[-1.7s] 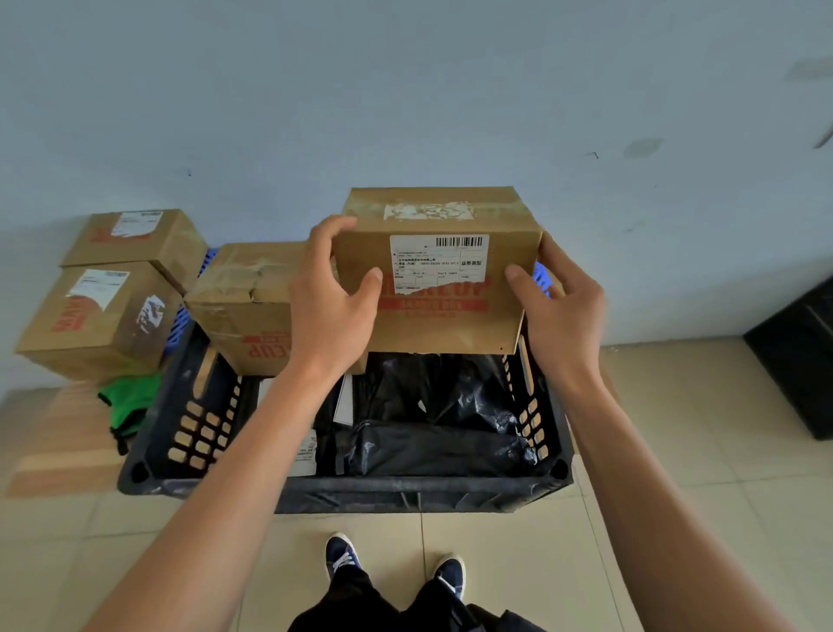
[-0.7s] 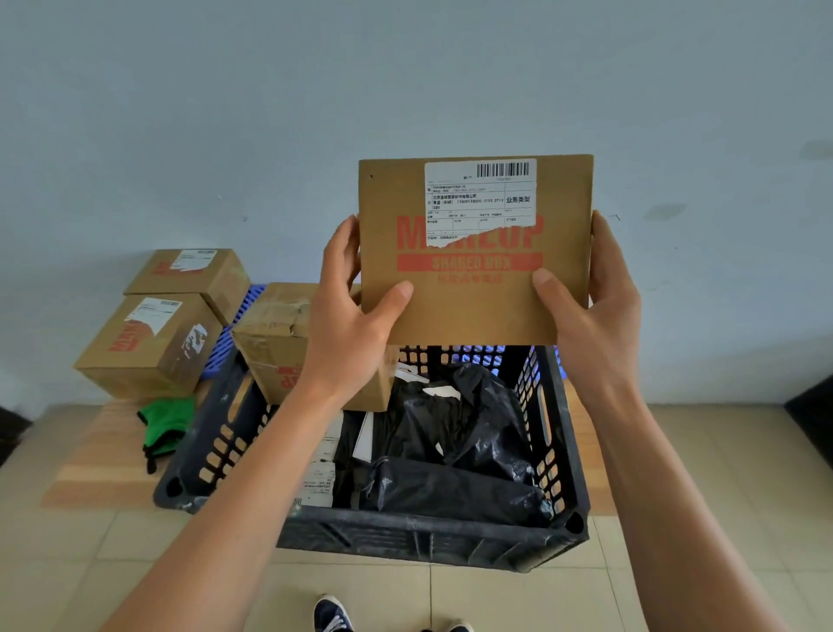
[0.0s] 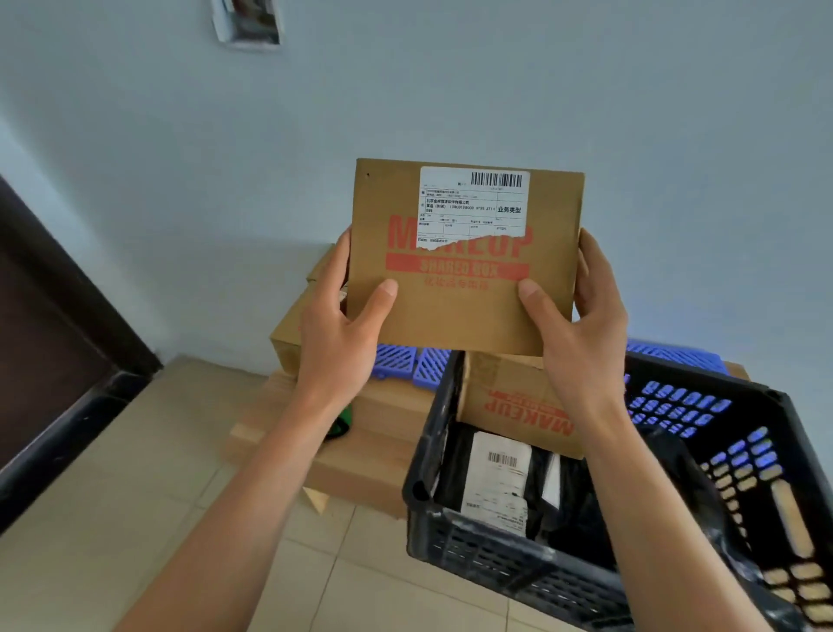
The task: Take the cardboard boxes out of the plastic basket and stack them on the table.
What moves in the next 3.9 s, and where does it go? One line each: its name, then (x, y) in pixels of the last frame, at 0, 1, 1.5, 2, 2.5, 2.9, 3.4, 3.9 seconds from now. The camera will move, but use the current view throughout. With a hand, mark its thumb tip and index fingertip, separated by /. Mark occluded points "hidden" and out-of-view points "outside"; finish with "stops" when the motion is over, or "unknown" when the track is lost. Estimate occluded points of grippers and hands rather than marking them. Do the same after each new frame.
brown cardboard box with small torn label: (465, 257) (356, 283) (354, 250) (360, 242) (358, 245) (355, 243) (348, 245) (348, 245)
brown taped cardboard box with large torn label: (518, 401) (518, 401) (518, 401) (518, 401) (518, 401) (518, 401) (518, 401) (538, 380)
left hand: (389, 276)/(365, 224) (311, 283)/(298, 251) (314, 253)/(309, 220) (323, 244)/(318, 217) (322, 240)/(316, 221) (318, 239)/(318, 227) (380, 229)/(387, 224) (504, 331)/(513, 322)
right hand: (528, 283)/(584, 235) (368, 285)/(391, 252) (350, 253)/(379, 236) (353, 251)/(383, 230) (354, 245)/(376, 233) (364, 250)/(377, 239) (412, 237)/(419, 231) (565, 373)/(573, 352)

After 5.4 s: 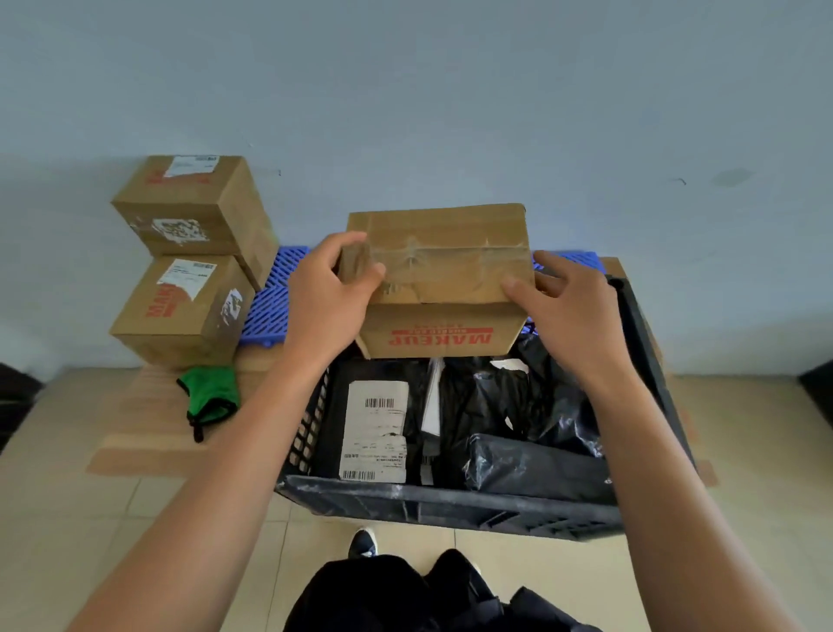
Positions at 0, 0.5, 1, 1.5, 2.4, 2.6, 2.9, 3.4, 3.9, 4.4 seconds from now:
brown taped cardboard box with large torn label: (440, 279) (461, 251) (479, 250) (474, 275) (395, 269) (377, 255) (293, 245) (188, 252) (179, 270) (192, 274)
left hand: (382, 262)/(369, 233) (350, 244)/(364, 241) (415, 276)/(411, 258) (391, 282)/(389, 270) (326, 258)/(336, 250) (306, 262)/(296, 250) (194, 251)/(179, 224) (54, 255)/(49, 233) (64, 264)/(53, 239) (94, 271)/(88, 247)
right hand: (511, 277)/(525, 250) (567, 294)/(588, 236) (602, 244)/(594, 230) (581, 252)/(578, 246) (474, 272)/(482, 233) (451, 254)/(459, 215) (338, 236)/(348, 200) (162, 244)/(187, 205) (144, 260)/(176, 225) (150, 267)/(188, 232)

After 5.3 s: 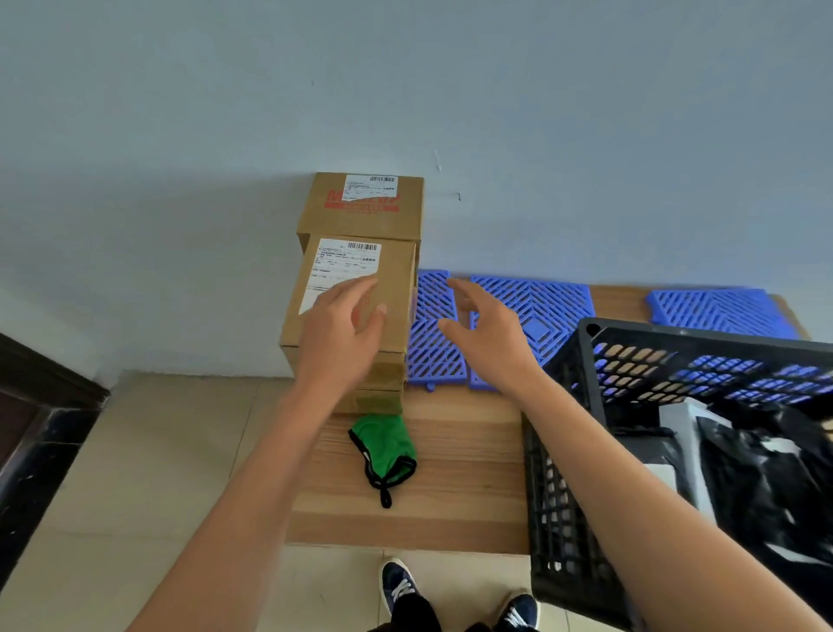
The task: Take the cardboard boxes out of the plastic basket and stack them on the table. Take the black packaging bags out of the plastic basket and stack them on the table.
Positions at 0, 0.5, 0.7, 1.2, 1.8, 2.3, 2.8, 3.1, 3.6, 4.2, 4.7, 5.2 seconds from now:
crumpled black bag with split label: (745, 476) (745, 476) (745, 476) (745, 476) (742, 486) (725, 484) (744, 493) (744, 498) (796, 453) (825, 362) (820, 391) (798, 372)
left hand: (383, 304)/(375, 277) (635, 360)/(622, 329) (748, 405)/(728, 369) (764, 440)/(740, 407) (715, 454)/(694, 409) (704, 457)/(690, 401) (717, 472)/(697, 414) (731, 473)/(699, 419) (767, 435)/(735, 401) (750, 380)/(717, 362) (824, 362)/(756, 358) (804, 390)/(759, 329)
right hand: (441, 319)/(452, 279) (714, 391)/(719, 349) (818, 445)/(818, 402) (826, 475)/(818, 435) (759, 488)/(754, 433) (736, 494)/(734, 451) (777, 536)/(747, 471) (777, 529)/(743, 469) outside/(806, 424) outside outside outside

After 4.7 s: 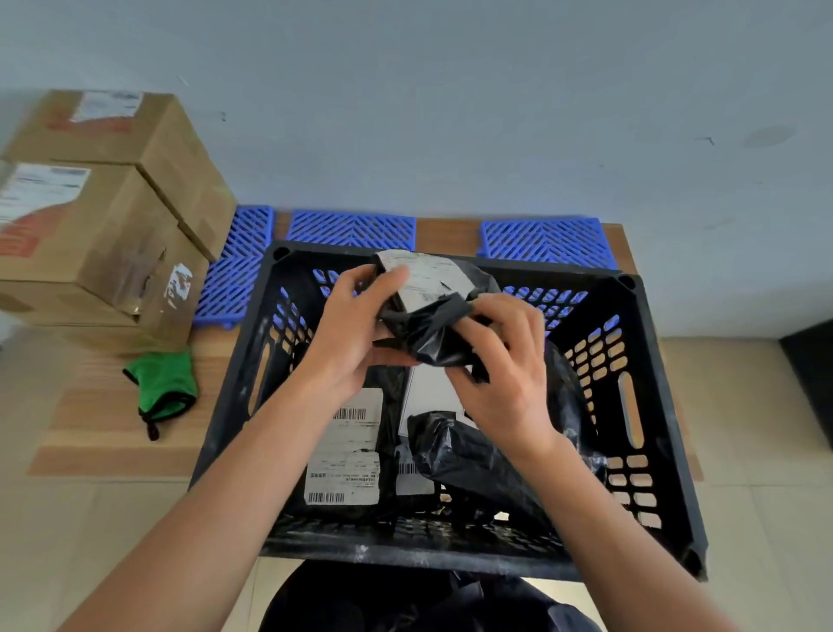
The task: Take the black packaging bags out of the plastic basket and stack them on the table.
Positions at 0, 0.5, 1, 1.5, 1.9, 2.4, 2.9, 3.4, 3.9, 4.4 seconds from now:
crumpled black bag with split label: (432, 302) (404, 283) (409, 280) (425, 283) (419, 254) (313, 151) (299, 127) (315, 196) (318, 236) (314, 241)
left hand: (407, 270)/(397, 273) (382, 299)/(353, 239) (387, 304)/(328, 221) (394, 303)/(373, 212) (390, 276)/(374, 197) (282, 167)/(256, 109) (277, 141)/(266, 89) (306, 214)/(291, 165) (308, 261)/(305, 230) (308, 269)/(304, 251)
right hand: (451, 337)/(458, 315) (499, 303)/(494, 277) (451, 326)/(470, 267) (474, 264)/(478, 253) (473, 235)/(475, 220) (375, 152)/(364, 118) (334, 142)/(324, 111) (334, 210)/(334, 168) (338, 251)/(336, 229) (347, 258)/(330, 240)

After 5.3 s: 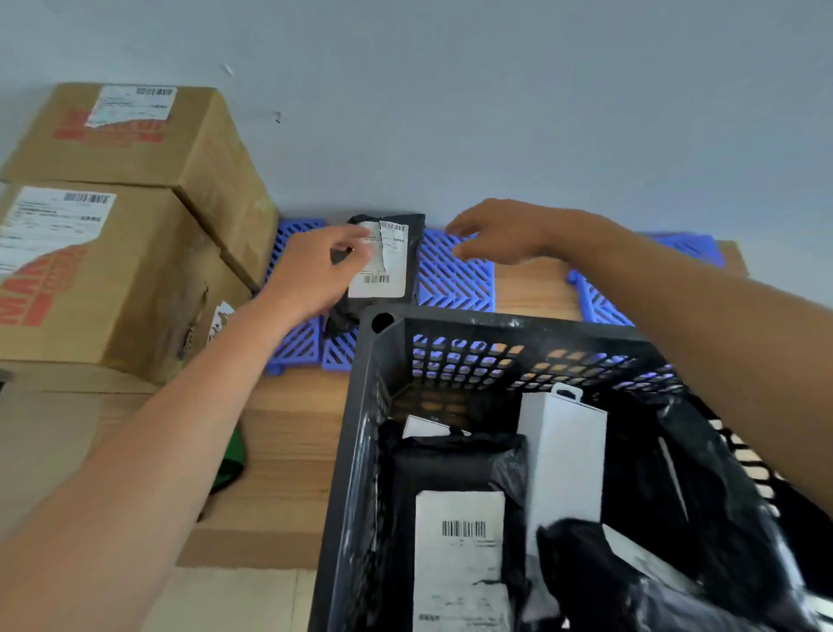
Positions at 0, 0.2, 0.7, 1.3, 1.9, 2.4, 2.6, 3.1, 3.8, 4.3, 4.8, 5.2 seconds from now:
black rectangular bag with white label: (631, 589) (631, 589) (631, 589) (653, 585) (652, 577) (677, 471) (660, 438) (623, 445) (616, 444) (599, 403) (650, 475) (637, 544)
left hand: (368, 245)/(367, 232) (403, 216)/(409, 200) (639, 452)/(642, 421) outside/(640, 552) (645, 605)/(592, 558) (732, 583)/(703, 507) (785, 595)/(733, 509) (722, 576)/(679, 509) (702, 570)/(654, 497) (727, 576)/(581, 495) (676, 618)/(626, 509) (702, 615)/(697, 543)
right hand: (454, 249)/(449, 231) (496, 254)/(486, 227) (708, 430)/(674, 391) outside/(666, 595) outside/(680, 608) (823, 540)/(787, 524) outside/(805, 499) (816, 558)/outside (808, 603)/(781, 518) (802, 596)/(783, 520) outside outside

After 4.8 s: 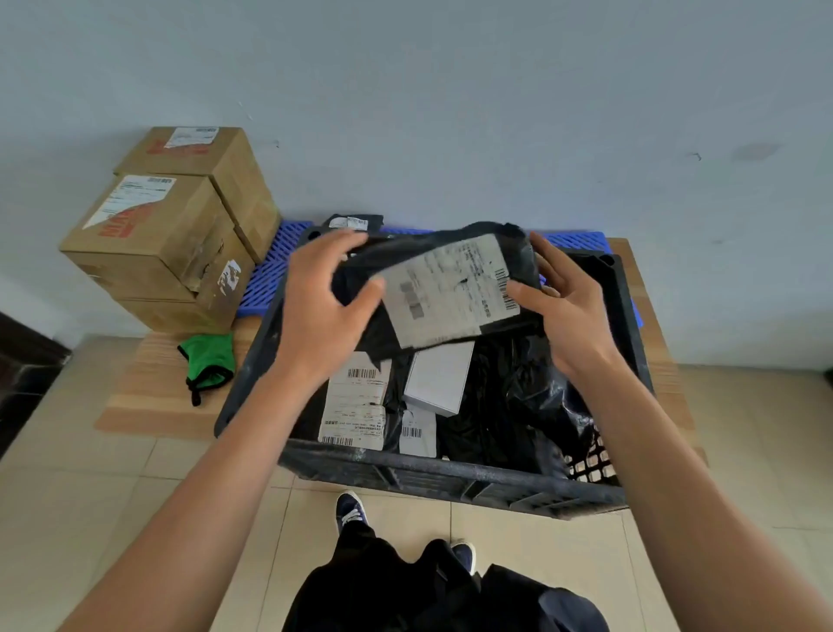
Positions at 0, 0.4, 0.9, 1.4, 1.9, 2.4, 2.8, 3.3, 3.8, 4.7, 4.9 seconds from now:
black rectangular bag with white label: (436, 289) (438, 339) (406, 269) (389, 204) (331, 85) (363, 141) (382, 196) (386, 232) (389, 235) (385, 225) (385, 225)
left hand: (379, 277)/(359, 233) (426, 321)/(433, 296) (383, 260)/(386, 248) (361, 225)/(353, 202) (313, 110)/(322, 93) (348, 160)/(357, 147) (367, 219)/(376, 202) (372, 262)/(369, 236) (375, 251)/(379, 225) (368, 240)/(377, 230) (350, 196)/(360, 189)
right hand: (506, 290)/(524, 237) (491, 291)/(487, 244) (441, 299)/(466, 261) (438, 236)/(432, 210) (389, 121)/(382, 96) (400, 167)/(389, 153) (412, 224)/(408, 217) (412, 258)/(413, 239) (414, 261)/(413, 236) (416, 237)/(410, 229) (417, 194)/(411, 189)

